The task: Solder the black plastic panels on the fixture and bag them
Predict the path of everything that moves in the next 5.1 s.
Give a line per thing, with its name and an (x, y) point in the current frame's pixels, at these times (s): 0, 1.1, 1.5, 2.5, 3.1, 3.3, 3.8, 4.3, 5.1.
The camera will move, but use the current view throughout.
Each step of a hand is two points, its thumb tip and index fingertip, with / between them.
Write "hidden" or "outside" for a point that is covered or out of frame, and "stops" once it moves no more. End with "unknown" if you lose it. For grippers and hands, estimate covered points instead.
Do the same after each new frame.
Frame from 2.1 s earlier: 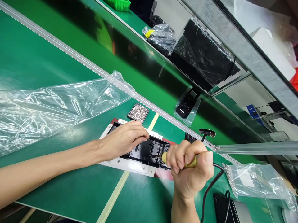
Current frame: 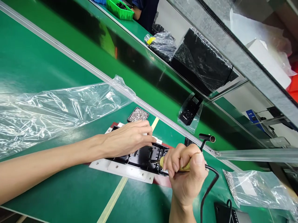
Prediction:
left hand: (152, 143)/(154, 144) (132, 124)/(137, 123) (133, 130)/(136, 129) (133, 135)/(133, 137) stops
right hand: (195, 150)/(183, 169) (189, 144)/(183, 170) stops

